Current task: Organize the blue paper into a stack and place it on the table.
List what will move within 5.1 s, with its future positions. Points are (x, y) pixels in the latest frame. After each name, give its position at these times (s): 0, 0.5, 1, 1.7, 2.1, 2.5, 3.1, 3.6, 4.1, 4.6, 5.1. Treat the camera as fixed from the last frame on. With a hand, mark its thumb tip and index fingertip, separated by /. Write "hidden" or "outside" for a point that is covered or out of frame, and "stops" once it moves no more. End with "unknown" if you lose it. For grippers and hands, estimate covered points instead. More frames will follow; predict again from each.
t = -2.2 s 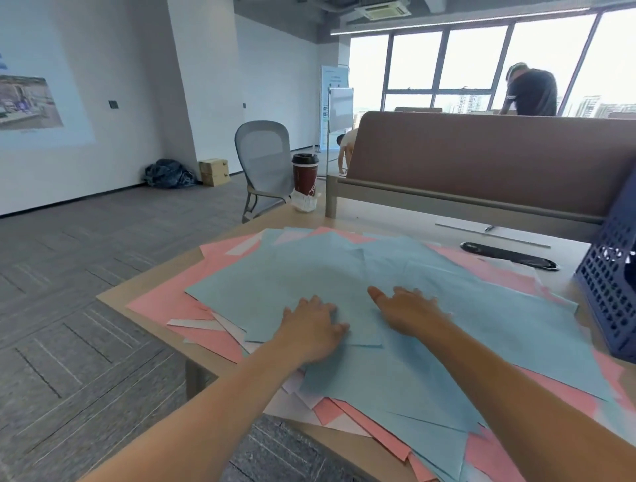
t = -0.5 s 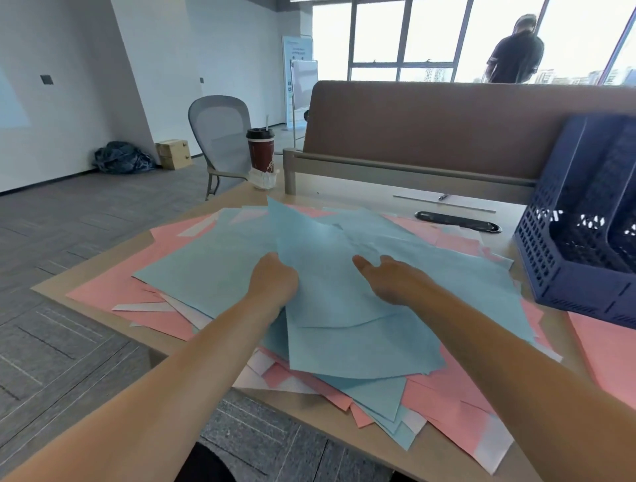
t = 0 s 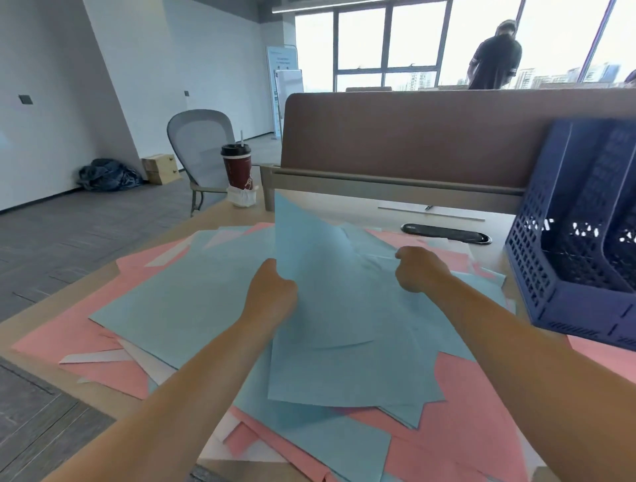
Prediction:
blue paper sheets: (343, 313) (363, 315) (372, 324) (344, 282) (297, 220) (243, 279) (217, 317) (258, 286) (280, 284) (320, 275) (366, 279)
left hand: (286, 283)/(290, 275) (294, 290)/(298, 284) (314, 308)/(319, 297) (274, 264)/(277, 288) (231, 216)/(247, 229) (177, 273)/(187, 263) (147, 314)/(148, 321) (198, 288)/(207, 291) (225, 283)/(230, 287) (264, 277)/(255, 275) (311, 275)/(302, 268)
right hand: (408, 271)/(399, 259) (422, 264)/(419, 266) (407, 299)/(418, 304) (393, 267)/(388, 267) (352, 217)/(346, 217) (289, 244)/(290, 251) (247, 277)/(253, 271) (293, 255)/(296, 257) (310, 260)/(311, 263) (355, 248)/(352, 236) (396, 260)/(394, 261)

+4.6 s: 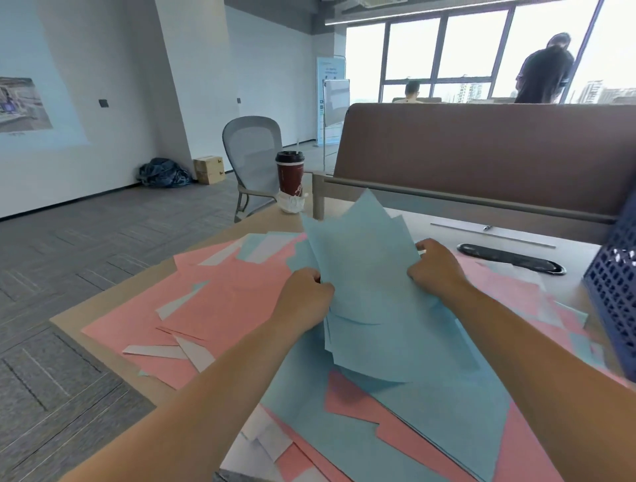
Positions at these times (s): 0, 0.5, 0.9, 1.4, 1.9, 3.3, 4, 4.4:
blue paper sheets: (378, 293) (428, 302) (420, 304) (427, 339) (422, 389) (383, 341) (367, 216) (359, 221)
left hand: (321, 290)/(315, 288) (369, 292)/(363, 285) (360, 291)/(362, 281) (359, 300)/(355, 302) (322, 329)/(325, 324) (318, 296)/(334, 283) (281, 194)/(292, 173) (296, 217)/(297, 205)
right hand: (415, 267)/(412, 254) (459, 284)/(457, 285) (464, 282)/(461, 283) (475, 319)/(468, 312) (480, 339)/(473, 328) (444, 323)/(446, 326) (428, 221)/(434, 207) (420, 220)/(429, 209)

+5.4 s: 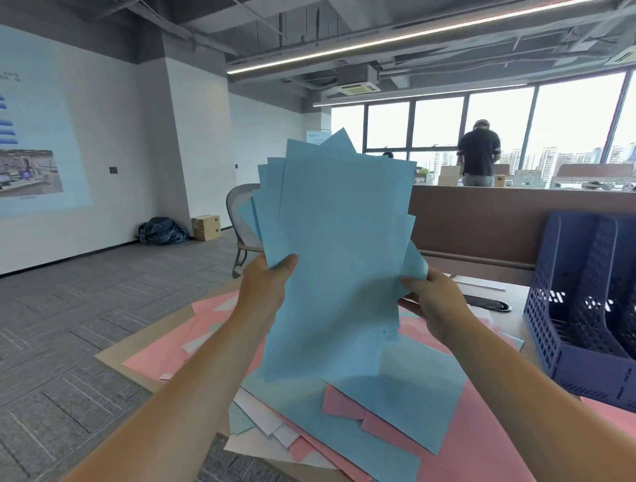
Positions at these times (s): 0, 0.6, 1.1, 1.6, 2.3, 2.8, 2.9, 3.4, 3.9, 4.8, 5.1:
blue paper sheets: (335, 260) (341, 262) (336, 272) (339, 247) (338, 275) (336, 295) (333, 295) (342, 292) (391, 370) (386, 387) (382, 386)
left hand: (295, 253)/(293, 244) (296, 262)/(295, 251) (295, 262)/(293, 253) (298, 238)/(291, 223) (304, 251)/(295, 236) (305, 258)/(297, 247) (303, 272)/(297, 260) (312, 290)/(316, 284) (342, 354)/(345, 359) (327, 359)/(332, 359) (329, 357)/(334, 353)
right hand: (404, 284)/(400, 272) (408, 268)/(398, 261) (381, 288)/(373, 274) (373, 258)/(372, 257) (369, 272)/(368, 265) (367, 274)/(366, 267) (364, 292)/(362, 286) (368, 301)/(369, 297) (407, 346)/(410, 341) (404, 355)/(399, 351) (397, 351)/(398, 351)

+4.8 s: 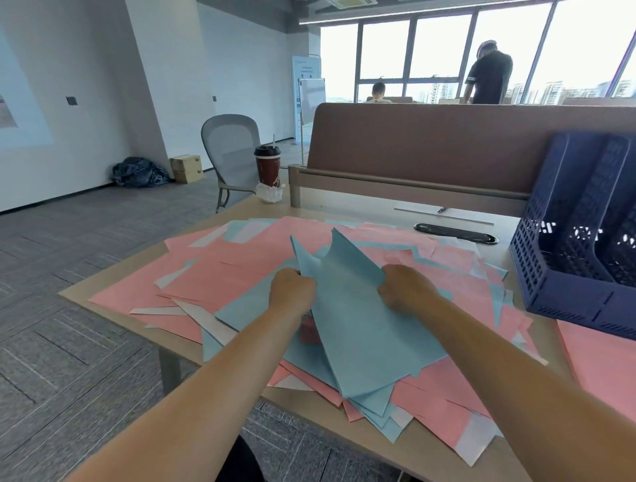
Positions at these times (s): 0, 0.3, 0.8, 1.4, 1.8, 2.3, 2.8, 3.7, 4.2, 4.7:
blue paper sheets: (366, 316) (362, 315) (362, 309) (343, 301) (325, 313) (318, 309) (300, 296) (309, 302) (307, 304) (288, 299)
left hand: (305, 290)/(310, 289) (307, 288)/(313, 284) (302, 282)/(301, 269) (272, 294)/(272, 299) (239, 298)/(237, 298) (242, 284)/(231, 288) (241, 277)/(252, 274) (229, 301)/(238, 302) (214, 260)/(208, 257) (228, 279)/(238, 267)
right hand: (386, 286)/(382, 282) (379, 282)/(380, 282) (376, 273)/(379, 278) (369, 280)/(365, 270) (357, 290)/(356, 282) (352, 290)/(347, 284) (331, 284)/(328, 275) (344, 287)/(338, 281) (343, 286)/(335, 279) (322, 282)/(317, 275)

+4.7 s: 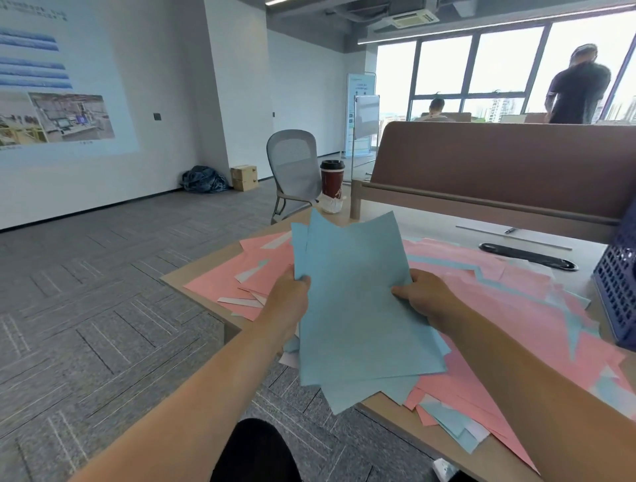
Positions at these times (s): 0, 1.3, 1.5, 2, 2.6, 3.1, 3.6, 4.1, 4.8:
blue paper sheets: (360, 303) (363, 191) (350, 234) (345, 229) (359, 213) (365, 219) (366, 219) (541, 255) hidden
left hand: (308, 279)/(316, 269) (311, 178)/(310, 163) (318, 200)/(313, 188) (314, 219)/(311, 216) (333, 219)/(328, 212) (338, 254)/(337, 244) (336, 249)/(339, 245) (475, 283)/(491, 278) outside
right hand: (392, 290)/(387, 283) (405, 202)/(411, 182) (396, 221)/(398, 204) (371, 243)/(370, 243) (384, 231)/(381, 231) (382, 258)/(380, 253) (391, 257)/(390, 253) (603, 288)/(599, 287) unknown

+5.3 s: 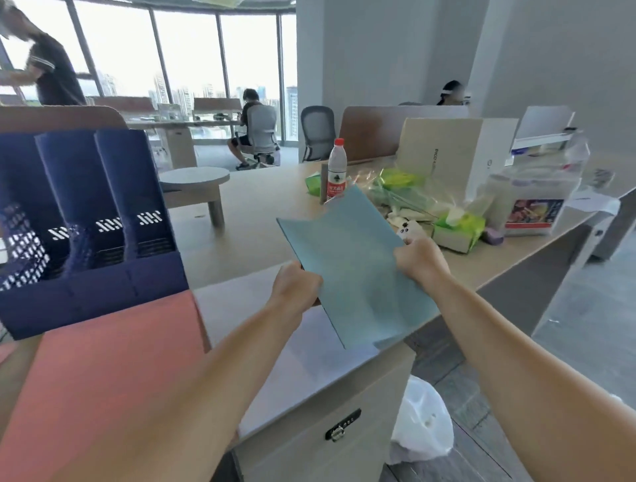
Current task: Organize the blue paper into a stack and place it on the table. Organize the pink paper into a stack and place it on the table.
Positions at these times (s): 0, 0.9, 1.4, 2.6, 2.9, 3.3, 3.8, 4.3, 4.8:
blue paper sheets: (360, 266) (377, 282) (377, 288) hidden hidden hidden hidden hidden hidden
left hand: (318, 288)/(333, 274) (337, 276)/(335, 287) (347, 275)/(347, 280) outside outside outside outside outside unknown
right hand: (400, 255)/(397, 254) (409, 261)/(404, 253) (396, 259)/(396, 252) outside outside outside outside outside outside

